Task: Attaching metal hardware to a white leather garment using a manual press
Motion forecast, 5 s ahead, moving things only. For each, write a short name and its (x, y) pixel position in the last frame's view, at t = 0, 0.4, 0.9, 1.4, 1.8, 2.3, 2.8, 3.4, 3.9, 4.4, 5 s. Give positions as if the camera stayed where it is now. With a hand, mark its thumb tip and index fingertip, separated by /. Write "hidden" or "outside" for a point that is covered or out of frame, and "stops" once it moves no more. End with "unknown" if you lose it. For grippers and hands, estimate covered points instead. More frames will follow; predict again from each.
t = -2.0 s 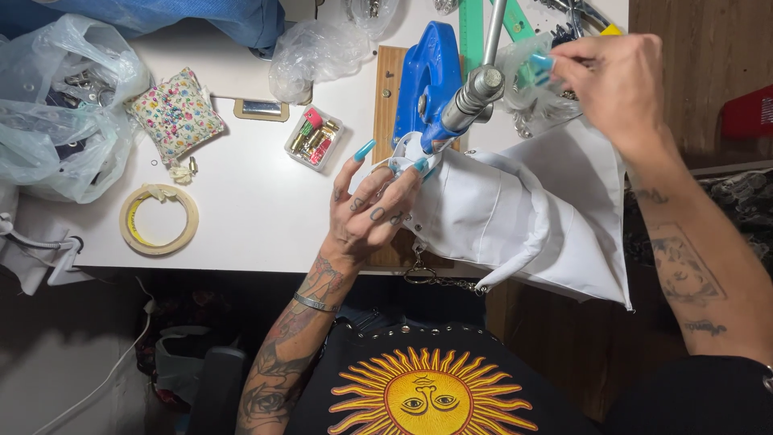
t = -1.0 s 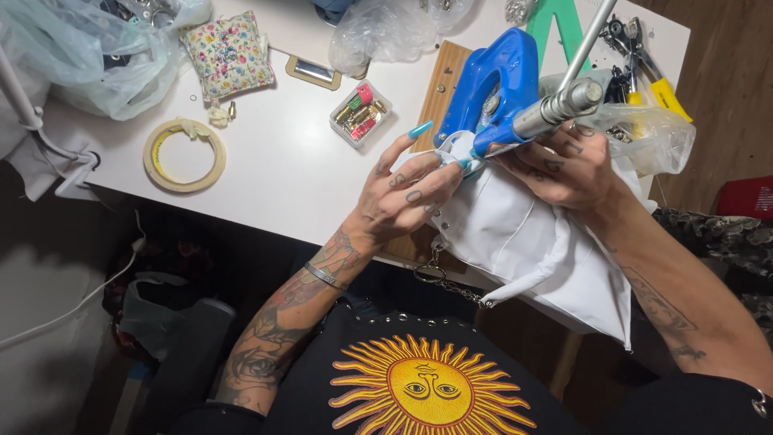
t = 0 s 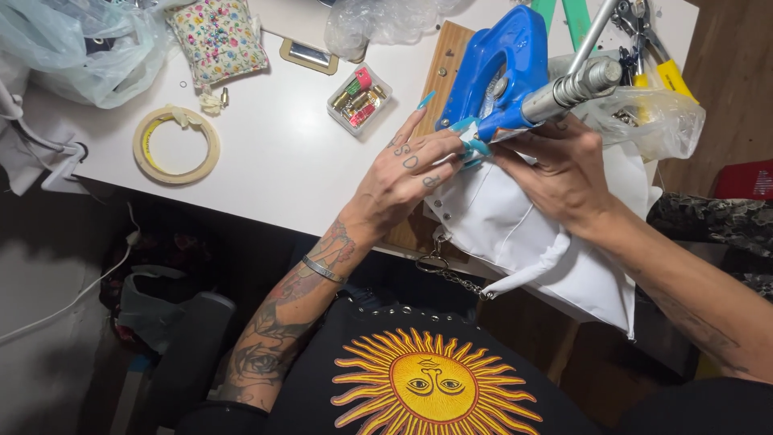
white leather garment: (543, 230) (539, 232) (544, 232) (548, 232) (551, 231) (557, 231) (558, 229) (561, 240) (561, 235) (558, 223) (550, 212)
left hand: (456, 157)/(461, 165) (452, 154)/(463, 161) (454, 159)/(465, 164) (457, 159)/(468, 162) (463, 165)/(472, 160) (466, 165)/(470, 159) (472, 165)/(473, 161) (470, 167)/(472, 163) (451, 114)/(440, 118) (461, 122)/(453, 136) (451, 114)/(454, 109)
right hand: (479, 146)/(484, 142) (486, 154)/(484, 139) (496, 155)/(498, 146) (502, 153)/(503, 145) (491, 144)/(493, 140) (490, 141)/(491, 134) (488, 152)/(486, 144) (507, 156)/(498, 146) (501, 159)/(500, 151) (506, 153)/(501, 144) (510, 164)/(501, 150)

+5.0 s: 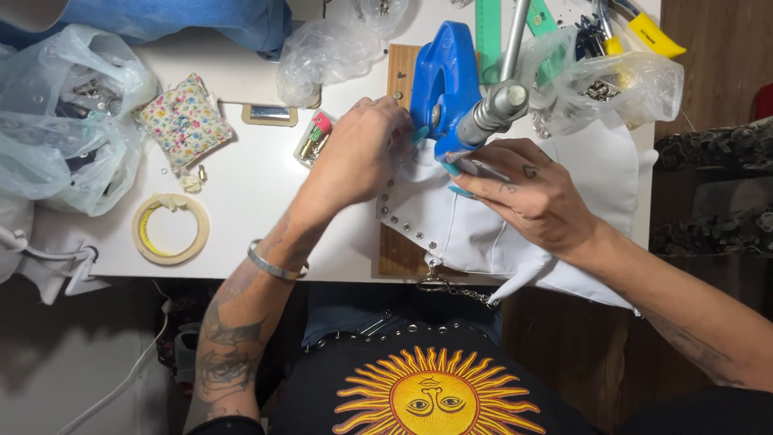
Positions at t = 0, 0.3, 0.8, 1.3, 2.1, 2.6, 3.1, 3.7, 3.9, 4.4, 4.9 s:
white leather garment: (522, 221) (519, 216) (518, 217) (510, 223) (515, 215) (517, 220) (516, 217) (513, 210) (512, 210) (505, 204) (506, 205)
left hand: (405, 144)/(407, 137) (403, 147)/(401, 140) (398, 149)/(400, 138) (411, 159)/(423, 161) (423, 189)/(422, 196) (386, 152)/(393, 135) (424, 137)/(426, 146) (426, 134)/(417, 145) (427, 132)/(416, 146) (419, 134)/(414, 144) (421, 139)/(415, 144)
right hand: (468, 184)/(454, 174) (461, 175)/(455, 156) (461, 178)/(454, 161) (470, 179)/(472, 153) (463, 160)/(445, 151) (468, 163)/(462, 173) (463, 157)/(488, 183) (470, 162)/(466, 140) (471, 163)/(464, 140) (456, 186)/(430, 172) (450, 189)/(448, 177)

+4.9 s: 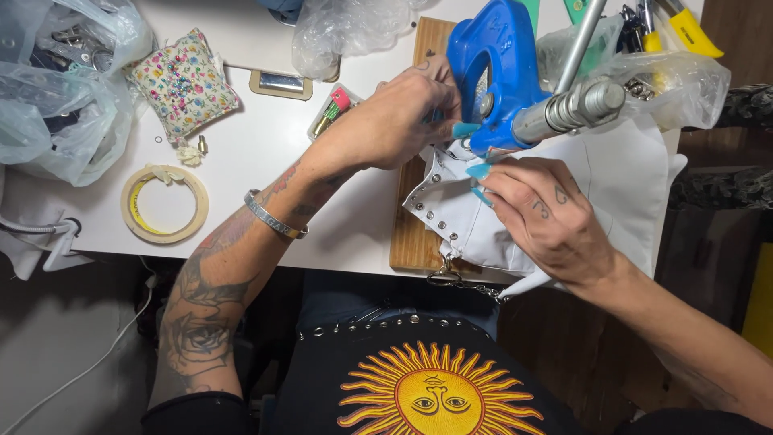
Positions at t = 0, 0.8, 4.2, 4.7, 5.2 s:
white leather garment: (543, 211) (543, 214) (534, 198) (542, 210) (549, 223)
metal lever of the blue press: (581, 43) (581, 43) (611, 213) (627, 225) (619, 33)
right hand: (485, 189)/(486, 177) (493, 188)/(471, 165) (600, 300)/(636, 388) outside/(656, 432) outside/(763, 96)

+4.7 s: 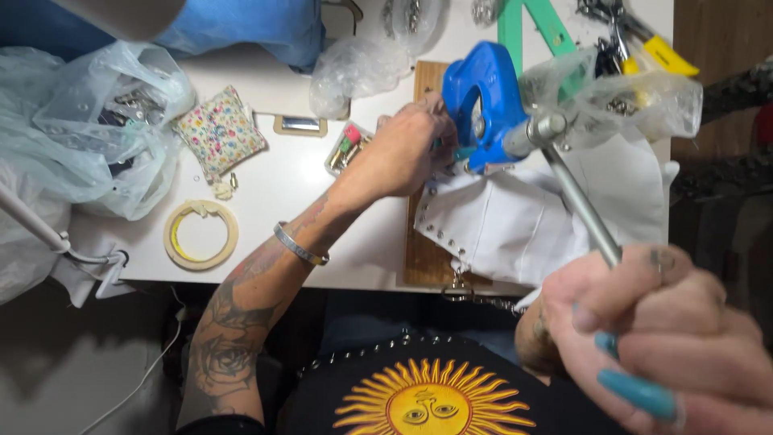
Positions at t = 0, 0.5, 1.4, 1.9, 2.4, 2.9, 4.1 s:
white leather garment: (537, 220) (546, 232) (551, 232) (555, 257) (569, 349) (582, 424) (540, 395)
metal lever of the blue press: (586, 211) (585, 65) (545, 66) (545, 66) hidden hidden hidden
small silver eyelet: hidden hidden (475, 180) (470, 245) hidden hidden hidden
left hand: (443, 151)/(445, 155) (447, 154)/(446, 152) (460, 170)/(448, 176) (459, 286)/(441, 252) (476, 365)/(483, 366) outside (439, 378)/(461, 392)
right hand: (680, 403)/(636, 387) (745, 97)/(710, 106) (505, 194)/(505, 188) (500, 259)/(500, 253) (505, 330)/(514, 311) (549, 412)/(539, 396) (487, 378)/(493, 380)

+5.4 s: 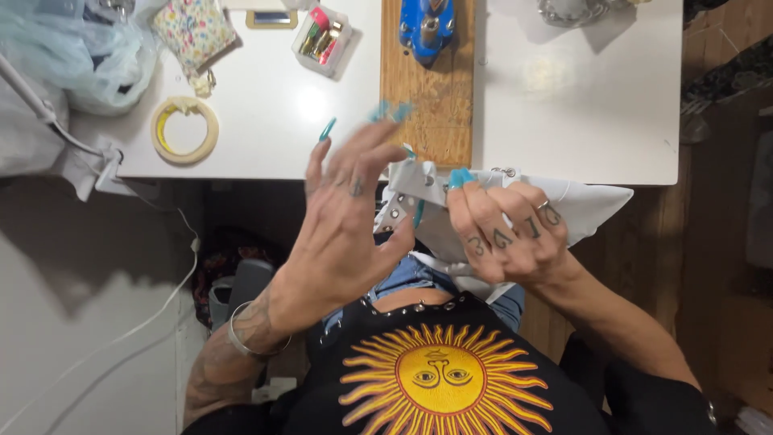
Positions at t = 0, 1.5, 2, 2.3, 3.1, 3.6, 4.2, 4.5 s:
white leather garment: (501, 221) (495, 231) (508, 229) (522, 217) (519, 200) (501, 193) (484, 189) (478, 193)
small silver eyelet: hidden (422, 222) (423, 223) (446, 221) (465, 176) (458, 178) (448, 179) (443, 180)
left hand: (408, 214)/(404, 157) (415, 233)/(396, 208) (424, 245)/(420, 189) (437, 260)/(443, 188) (430, 200)/(427, 179) (422, 200)/(412, 176) (410, 201)/(399, 178) (407, 203)/(397, 180)
right hand: (440, 228)/(454, 187) (448, 235)/(428, 194) (448, 237)/(442, 186) (445, 264)/(453, 191) (597, 79)/(581, 57) outside unknown

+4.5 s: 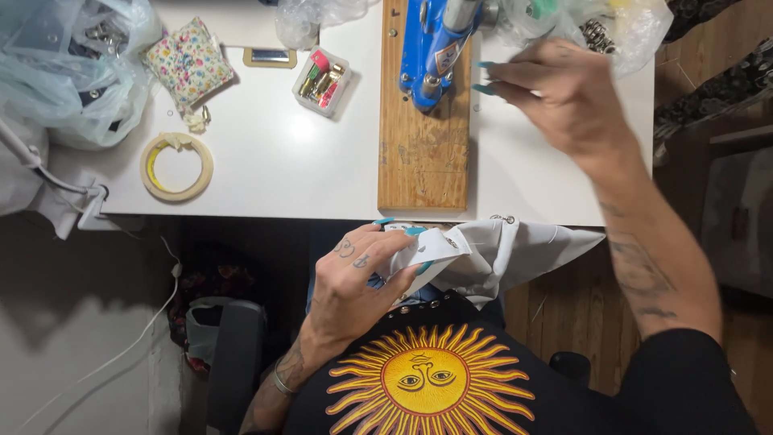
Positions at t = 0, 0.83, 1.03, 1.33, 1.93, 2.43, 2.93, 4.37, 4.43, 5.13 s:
white leather garment: (486, 256) (481, 265) (482, 263) (477, 256) (478, 256) (477, 255) (481, 261) (482, 232) (481, 226) (460, 187)
small silver eyelet: hidden hidden hidden (456, 131) (456, 131) (440, 84) hidden hidden hidden hidden
left hand: (416, 262)/(408, 242) (410, 274)/(401, 256) (407, 271)/(400, 255) (408, 269)/(402, 248) (411, 267)/(403, 247) (408, 265)/(401, 250) (408, 266)/(403, 248) (417, 115)/(421, 113) (419, 103)/(418, 98) (408, 72)/(403, 51)
right hand: (493, 89)/(493, 70) (454, 76)/(449, 63) (471, 86)/(475, 80) (487, 126)/(474, 120) (434, 139)/(478, 126) (458, 88)/(460, 66) (452, 107)/(459, 81) (472, 101)/(471, 126) (470, 94)/(475, 110) (456, 60)/(470, 22)

